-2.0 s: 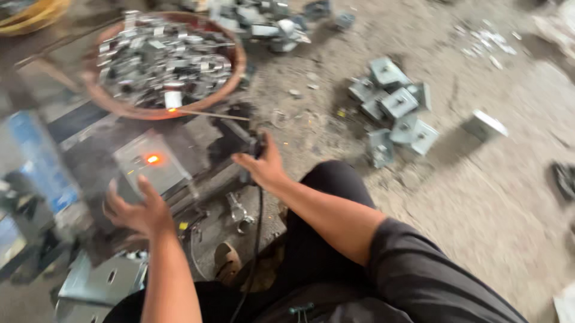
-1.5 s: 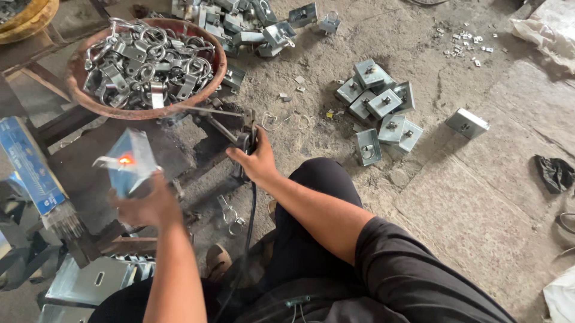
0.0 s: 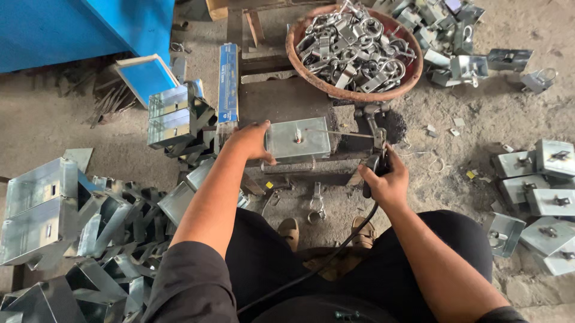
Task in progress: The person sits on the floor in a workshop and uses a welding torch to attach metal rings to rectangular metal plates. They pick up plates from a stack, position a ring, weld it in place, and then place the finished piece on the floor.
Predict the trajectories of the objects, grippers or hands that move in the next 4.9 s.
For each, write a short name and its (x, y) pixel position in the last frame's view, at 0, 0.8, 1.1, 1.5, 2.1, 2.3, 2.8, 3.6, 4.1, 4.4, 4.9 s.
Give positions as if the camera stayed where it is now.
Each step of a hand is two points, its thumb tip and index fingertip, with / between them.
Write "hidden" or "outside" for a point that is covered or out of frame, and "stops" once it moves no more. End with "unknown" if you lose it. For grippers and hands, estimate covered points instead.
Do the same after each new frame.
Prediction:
welding electrode holder with cable: (377, 166) (382, 162) (382, 160) (378, 161) (374, 160) (374, 157) (337, 182) (217, 192) (194, 192) (193, 191) (200, 192)
rectangular slotted metal plate: (298, 140) (304, 136) (306, 134) (305, 132) (303, 131) (304, 128) (303, 134) stops
left hand: (272, 166)/(266, 119) (277, 162)/(271, 116) (279, 162)/(270, 114) (278, 161)/(270, 114) (278, 161)/(268, 113) (277, 157)/(267, 109) (350, 218)/(346, 198) (357, 187)/(357, 183) (363, 179)/(364, 176) (361, 178)/(362, 178) (359, 179)/(358, 177)
right hand: (362, 166)/(376, 147) (359, 165)/(371, 148) (360, 166)/(370, 153) (358, 165)/(368, 155) (357, 165)/(366, 153) (359, 161)/(367, 150) (358, 184)/(376, 154) (293, 198)/(296, 170) stops

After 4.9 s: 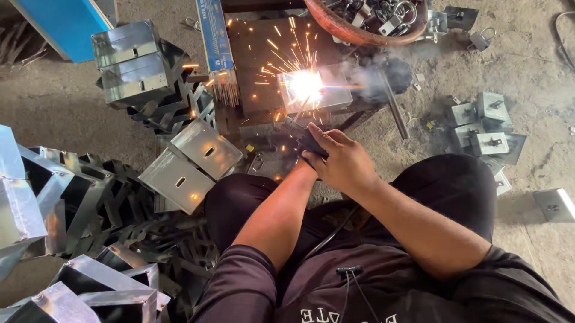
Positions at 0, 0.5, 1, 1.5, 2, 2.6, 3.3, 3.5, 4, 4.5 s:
welding electrode holder with cable: (310, 142) (317, 136) (510, 155) (485, 197) (496, 203) stops
rectangular slotted metal plate: (315, 89) (315, 89) (315, 89) (306, 77) (509, 122) (490, 139) (475, 153) stops
rectangular slotted metal plate: (177, 181) (177, 181) (177, 181) hidden hidden hidden (221, 159) (273, 123) (301, 101) (331, 74)
left hand: (334, 141)/(332, 140) (340, 151)/(338, 131) (287, 116)/(268, 64) (296, 102)/(322, 51) (464, 121)/(472, 80) (185, 173)/(174, 165) (185, 128)/(188, 133) (226, 90)/(226, 92) (278, 143)/(274, 135) (397, 60)/(383, 46)
right hand: (305, 155)/(310, 123) (308, 152)/(314, 120) (511, 146)/(491, 147) (445, 201)/(433, 214) (458, 209)/(448, 219) (503, 153)/(495, 156) (423, 113)/(421, 120) (408, 112)/(405, 119) (359, 123)/(358, 124) (331, 119)/(332, 112)

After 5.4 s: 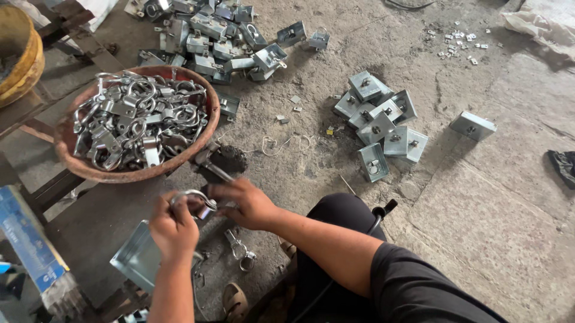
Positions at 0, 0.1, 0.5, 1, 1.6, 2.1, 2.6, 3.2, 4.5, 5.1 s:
rectangular slotted metal plate: (139, 257) (139, 257) (139, 257) (139, 257) (139, 257) (139, 257) (139, 257) (139, 257) (128, 253) (147, 245)
metal ring with bracket: (193, 205) (193, 222) (191, 239) (154, 244) (170, 241) (176, 240) (178, 236) (180, 232) hidden hidden
metal-handled hammer: (220, 172) (220, 172) (220, 172) (241, 179) (230, 192) outside (143, 293) (191, 282) (156, 275) (218, 203)
left hand: (181, 197)/(178, 195) (179, 214)/(182, 214) (168, 227)/(178, 231) (144, 236)/(140, 235) (158, 226)/(154, 226) (160, 226)/(158, 222) (160, 223)/(159, 220) (169, 224)/(157, 219) (125, 242)/(122, 237) (195, 274)/(177, 265)
right hand: (220, 216)/(212, 189) (220, 233)/(218, 225) (219, 240)/(211, 237) (263, 188)/(261, 168) (264, 198)/(267, 181) (282, 250)/(272, 226) (256, 231)/(263, 226) (264, 238)/(258, 221) (250, 230)/(251, 218) (276, 181)/(269, 167)

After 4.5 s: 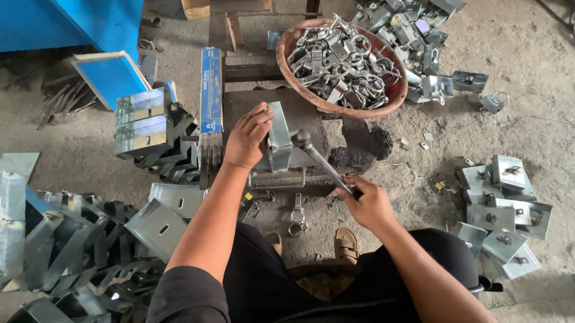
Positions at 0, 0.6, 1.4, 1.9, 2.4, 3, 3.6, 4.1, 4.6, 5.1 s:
welding electrode holder with cable: (487, 285) (487, 285) (487, 285) (516, 247) (380, 174) (341, 184) (340, 183) (339, 183) (337, 182) (347, 174)
rectangular slotted metal plate: (278, 136) (278, 143) (286, 142) (287, 144) (284, 141) (283, 141) (282, 141) (282, 141) (282, 138) (284, 136)
metal-handled hammer: (323, 163) (369, 154) (382, 164) stops
left hand: (262, 129)/(268, 124) (276, 192)/(271, 175) (282, 132)/(281, 127) (280, 132)/(278, 129) (277, 131)/(274, 130) (277, 132)/(274, 130) (275, 131)/(273, 129) (272, 131)/(273, 128) (272, 133)/(272, 128) (275, 128)/(273, 125)
right hand: (342, 196)/(346, 188) (376, 179)/(379, 164) (487, 264)/(495, 277) (523, 224)/(523, 216) (348, 168)/(365, 161) (315, 188)/(333, 179) (315, 188)/(332, 180) (315, 189)/(331, 181) (315, 189)/(332, 174) (322, 180)/(341, 170)

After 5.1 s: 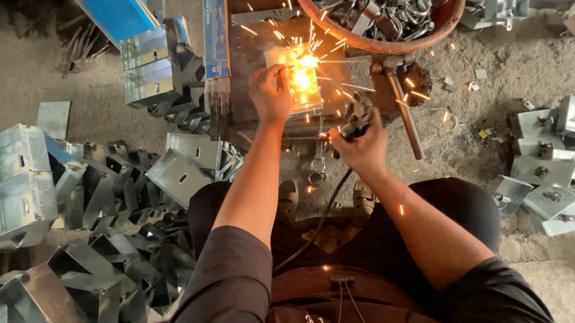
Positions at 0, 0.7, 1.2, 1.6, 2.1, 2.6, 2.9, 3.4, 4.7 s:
welding electrode holder with cable: (353, 126) (382, 115) (399, 99) (415, 113) (424, 129) (374, 126) (363, 128) (365, 129) (374, 121)
rectangular slotted metal plate: (294, 80) (282, 81) (279, 53) (300, 73) (309, 77) (298, 99) (300, 97) (301, 95) (304, 87)
left hand: (283, 71)/(281, 66) (286, 96)/(247, 83) (287, 76)/(246, 69) (279, 111)/(319, 98) (288, 104)/(282, 88) (267, 132)/(261, 74) (267, 132)/(262, 73) (265, 130)/(261, 72) (346, 171)/(329, 149)
right hand: (334, 131)/(356, 119) (359, 110)/(381, 96) (379, 98)/(408, 87) (413, 108)/(429, 100) (422, 116)/(435, 107) (358, 130)/(368, 113) (349, 132)/(361, 116) (350, 133)/(359, 118) (368, 128)/(386, 102)

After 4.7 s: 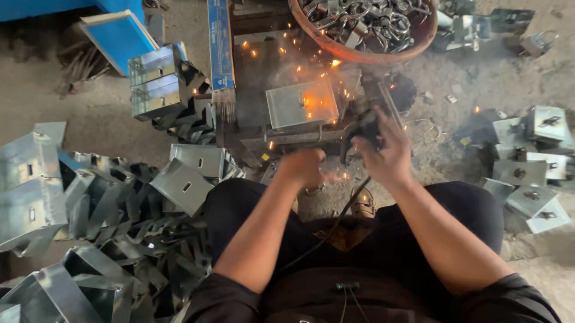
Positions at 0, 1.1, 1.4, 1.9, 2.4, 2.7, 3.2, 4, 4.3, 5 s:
welding electrode holder with cable: (361, 133) (227, 159) (225, 159) (222, 155) (234, 151) (345, 125) (488, 214) (528, 250) stops
rectangular slotted metal plate: (302, 103) (302, 103) (302, 103) (302, 103) (302, 103) (302, 103) (302, 103) (514, 144) (556, 193) (556, 193)
rectangular slotted metal plate: (183, 187) (183, 187) (183, 187) (183, 187) (183, 187) (183, 187) hidden hidden hidden (179, 198)
left hand: (337, 183)/(318, 162) (327, 150)/(316, 141) (354, 167)/(356, 149) (359, 169)/(356, 148) (357, 194)/(360, 175) (330, 188)/(332, 164) (260, 126)/(251, 68) (467, 170)/(512, 111) (293, 136)/(285, 113) (206, 194)/(208, 194)
right hand: (356, 139)/(371, 115) (293, 159)/(296, 134) (294, 159)/(294, 134) (292, 158)/(293, 132) (291, 154)/(292, 128) (390, 117)/(390, 102) (487, 208)/(470, 223) (489, 231)/(482, 243) (538, 217)/(529, 231) (424, 119)/(431, 132)

